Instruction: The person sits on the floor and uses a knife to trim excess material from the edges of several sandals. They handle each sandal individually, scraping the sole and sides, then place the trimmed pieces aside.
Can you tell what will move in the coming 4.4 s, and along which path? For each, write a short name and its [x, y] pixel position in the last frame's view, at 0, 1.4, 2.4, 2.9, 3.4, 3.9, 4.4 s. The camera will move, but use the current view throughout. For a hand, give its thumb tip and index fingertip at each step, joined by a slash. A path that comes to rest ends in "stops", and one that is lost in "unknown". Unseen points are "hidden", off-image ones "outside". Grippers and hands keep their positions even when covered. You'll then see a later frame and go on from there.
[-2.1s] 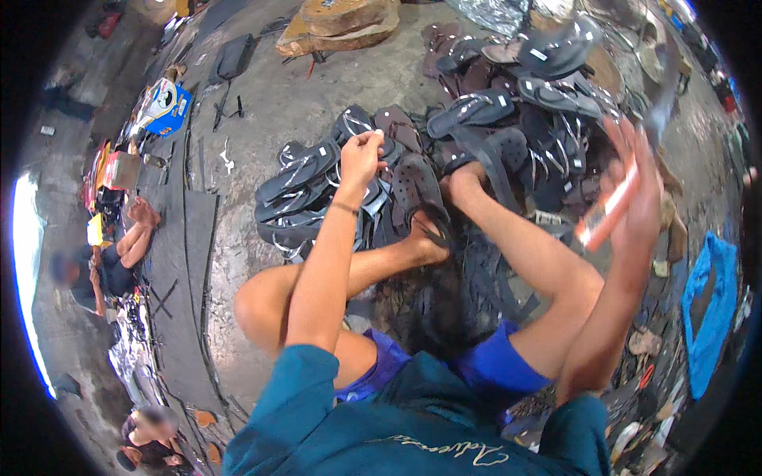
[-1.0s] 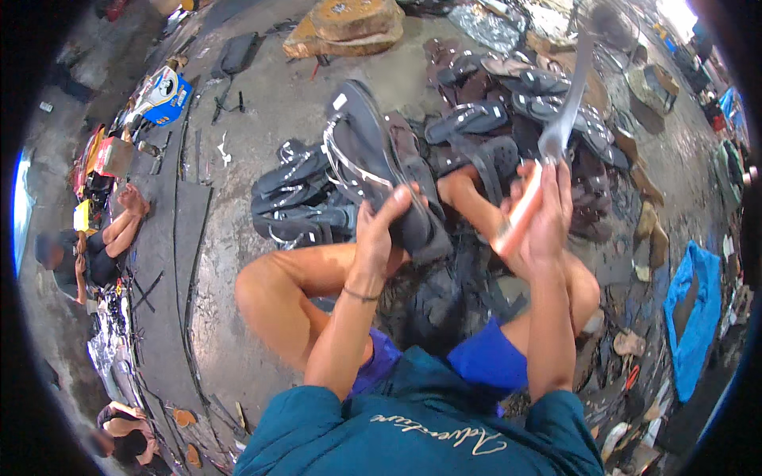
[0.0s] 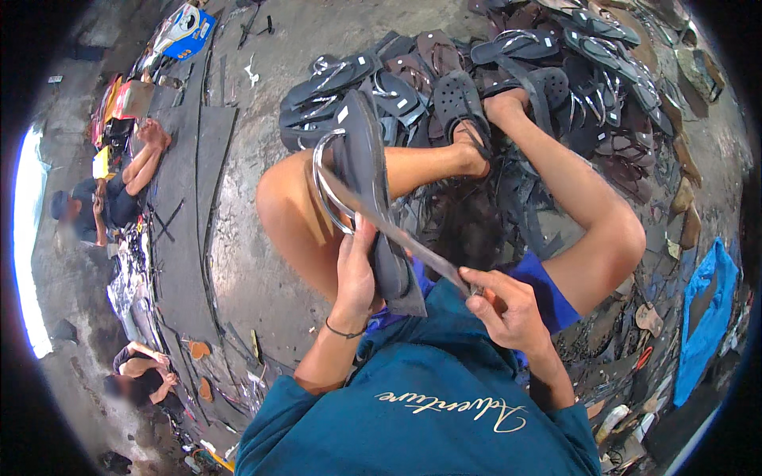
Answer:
long knife with orange handle: [423, 253] [443, 196] [437, 122] [435, 321] [380, 308] [448, 150] [462, 253]
black flip-flop with silver straps: [367, 196] [359, 244] [315, 238] [356, 309] [416, 337] [370, 272] [371, 174]
left hand: [358, 214]/[394, 229] [312, 167]/[328, 158] [317, 199]/[313, 146] [391, 334]/[389, 291] [440, 370]/[438, 326] [393, 364]/[410, 322] [372, 168]/[398, 161]
right hand: [474, 295]/[471, 268] [481, 265]/[486, 237] [484, 226]/[485, 198] [503, 349]/[505, 321] [474, 345]/[467, 302] [488, 282]/[472, 221] [492, 311]/[502, 287]

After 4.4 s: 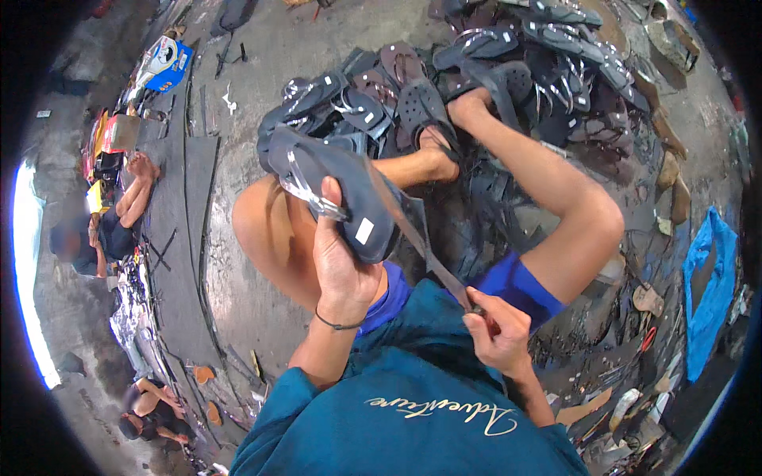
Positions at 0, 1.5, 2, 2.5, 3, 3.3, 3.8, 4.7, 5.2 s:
long knife with orange handle: [429, 256] [392, 298] [355, 281] [429, 247] [378, 186] [398, 249] [368, 263] [386, 191] [693, 155]
black flip-flop with silver straps: [327, 190] [335, 307] [372, 326] [356, 232] [336, 183] [339, 207] [336, 218] [354, 201] [491, 100]
left hand: [325, 186]/[353, 175] [282, 246]/[310, 239] [359, 298]/[367, 279] [346, 369]/[336, 325] [304, 181]/[342, 159] [329, 211]/[362, 200] [324, 236]/[360, 237] [368, 225]/[379, 218] [377, 112]/[368, 98]
right hand: [465, 310]/[472, 285] [441, 326]/[446, 300] [451, 315]/[449, 280] [429, 263]/[418, 183] [443, 279]/[462, 242] [466, 317]/[478, 290] [439, 312]/[443, 284] [412, 253]/[414, 240] [695, 171]/[675, 162]

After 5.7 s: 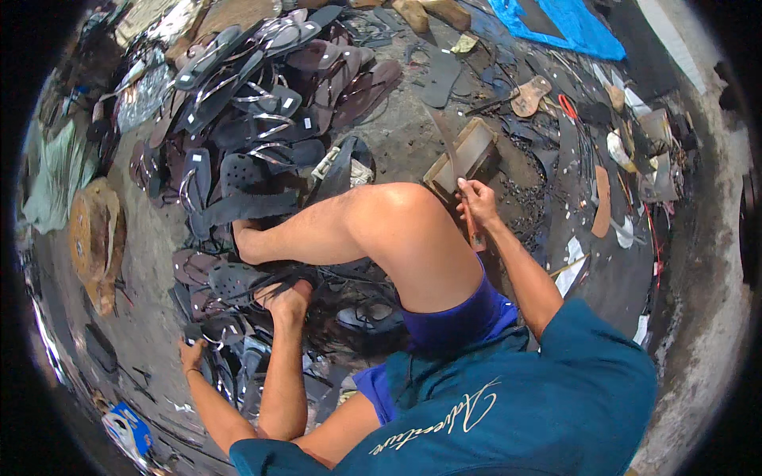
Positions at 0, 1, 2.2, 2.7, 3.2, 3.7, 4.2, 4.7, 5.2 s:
long knife with orange handle: [458, 178] [470, 206] [467, 213] [476, 202] [465, 186] [495, 142] [490, 174] [499, 259] [376, 403]
black flip-flop with silver straps: [196, 347] [178, 418] [361, 379] [365, 378] [364, 380] [364, 379] [363, 379] [358, 382] [344, 450]
left hand: [203, 333]/[183, 325] [133, 413]/[131, 405] [291, 372]/[300, 357] [298, 370]/[303, 353] [299, 373]/[304, 356] [293, 376]/[304, 359] [300, 374]/[303, 357] [294, 381]/[288, 364] [277, 463]/[277, 438]
right hand: [469, 184]/[467, 193] [480, 242]/[481, 222] [478, 241]/[478, 220] [485, 233]/[484, 213] [472, 197]/[469, 205] [505, 171]/[508, 157] [492, 201]/[494, 180] [501, 251]/[499, 226] [436, 396]/[415, 388]

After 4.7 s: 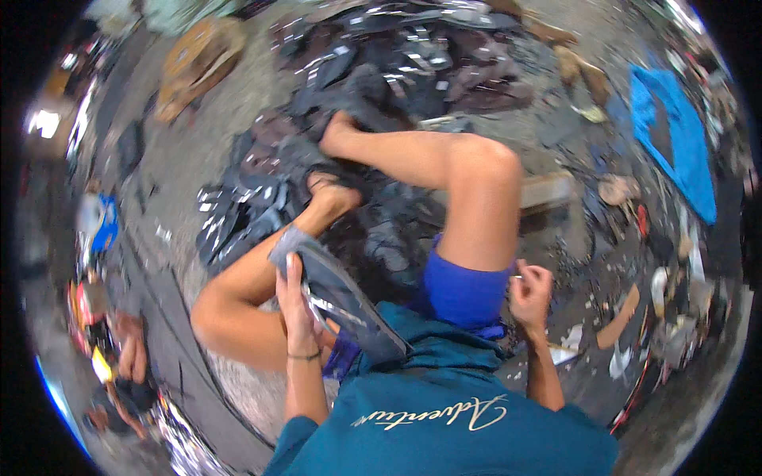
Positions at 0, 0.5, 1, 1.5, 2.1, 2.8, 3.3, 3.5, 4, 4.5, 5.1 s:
long knife with orange handle: [517, 281] [343, 323] [291, 312] [334, 316] [307, 363] [272, 223] [377, 298] [329, 301] [267, 299] [313, 313] [240, 220]
black flip-flop with silver straps: [339, 297] [283, 345] [288, 353] [260, 366] [329, 385] [261, 336] [255, 287] [263, 293] [270, 306] [285, 315] [300, 318]
left hand: [288, 257]/[292, 244] [217, 312]/[233, 296] [250, 326]/[239, 302] [249, 348]/[226, 303] [348, 388]/[338, 354] [259, 386]/[273, 326] [249, 296]/[260, 279] [265, 309]/[278, 293] [287, 325]/[297, 304] [287, 341]/[309, 326] [313, 344]/[313, 323]
right hand: [522, 275]/[534, 253] [399, 350]/[388, 329] [355, 334]/[344, 313] [402, 329]/[389, 307] [389, 365]/[372, 341] [343, 306]/[324, 241] [427, 327]/[421, 305] [403, 331]/[398, 308] [323, 318]/[307, 286] [364, 325]/[354, 301] [277, 236]/[268, 216]

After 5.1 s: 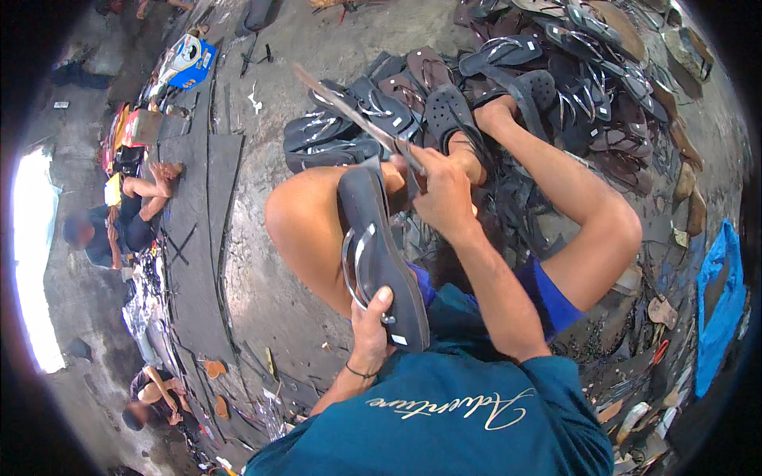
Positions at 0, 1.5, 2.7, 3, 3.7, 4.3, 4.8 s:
long knife with orange handle: [375, 131] [395, 275] [405, 288] [378, 279] [397, 158] [457, 266] [421, 254]
black flip-flop with silver straps: [381, 256] [360, 316] [336, 313] [358, 321] [361, 261] [373, 196] [369, 210]
left hand: [386, 289]/[386, 268] [316, 219]/[342, 216] [348, 284]/[358, 276] [378, 306]/[382, 275] [416, 411]/[431, 360] [359, 171]/[388, 169] [362, 216]/[377, 204]
right hand: [405, 168]/[406, 144] [449, 318]/[449, 291] [484, 311]/[478, 278] [467, 307]/[457, 272] [465, 248]/[440, 209] [489, 319]/[501, 301] [465, 302]/[477, 277]

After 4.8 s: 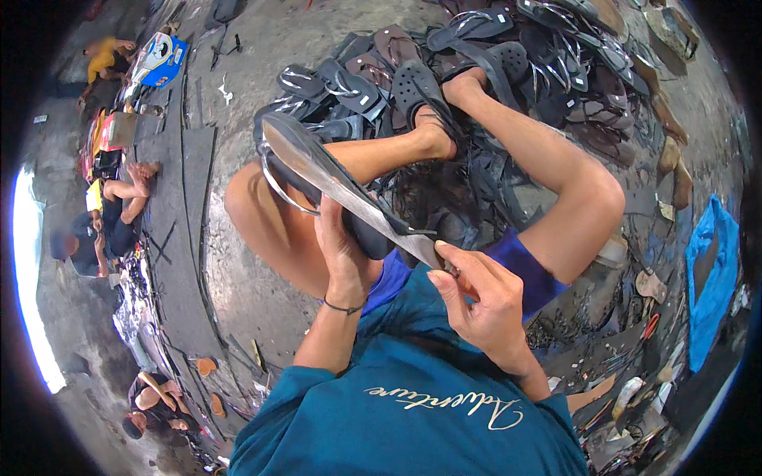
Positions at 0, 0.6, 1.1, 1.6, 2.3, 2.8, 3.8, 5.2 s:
long knife with orange handle: [387, 228] [363, 208] [369, 140] [608, 54] [561, 62] [538, 52] [301, 147] [326, 253]
black flip-flop with silver straps: [319, 181] [320, 192] [335, 195] outside hidden hidden hidden hidden
brown flip-flop: [396, 46] [396, 46] [396, 46] [396, 46] [388, 44] [314, 80] [331, 260] [354, 333]
left hand: [325, 192]/[343, 180] [333, 209]/[357, 204] [365, 208]/[372, 195] [387, 35]/[386, 48] [380, 31]/[373, 25] [230, 2]/[257, 9] [299, 205]/[295, 170] [402, 340]/[413, 284]
right hand: [437, 277]/[447, 250] [415, 253]/[419, 227] [391, 197]/[399, 207] [594, 45]/[577, 51] [548, 82]/[542, 75] [538, 92]/[536, 72] [360, 190]/[355, 160] [432, 287]/[402, 222]

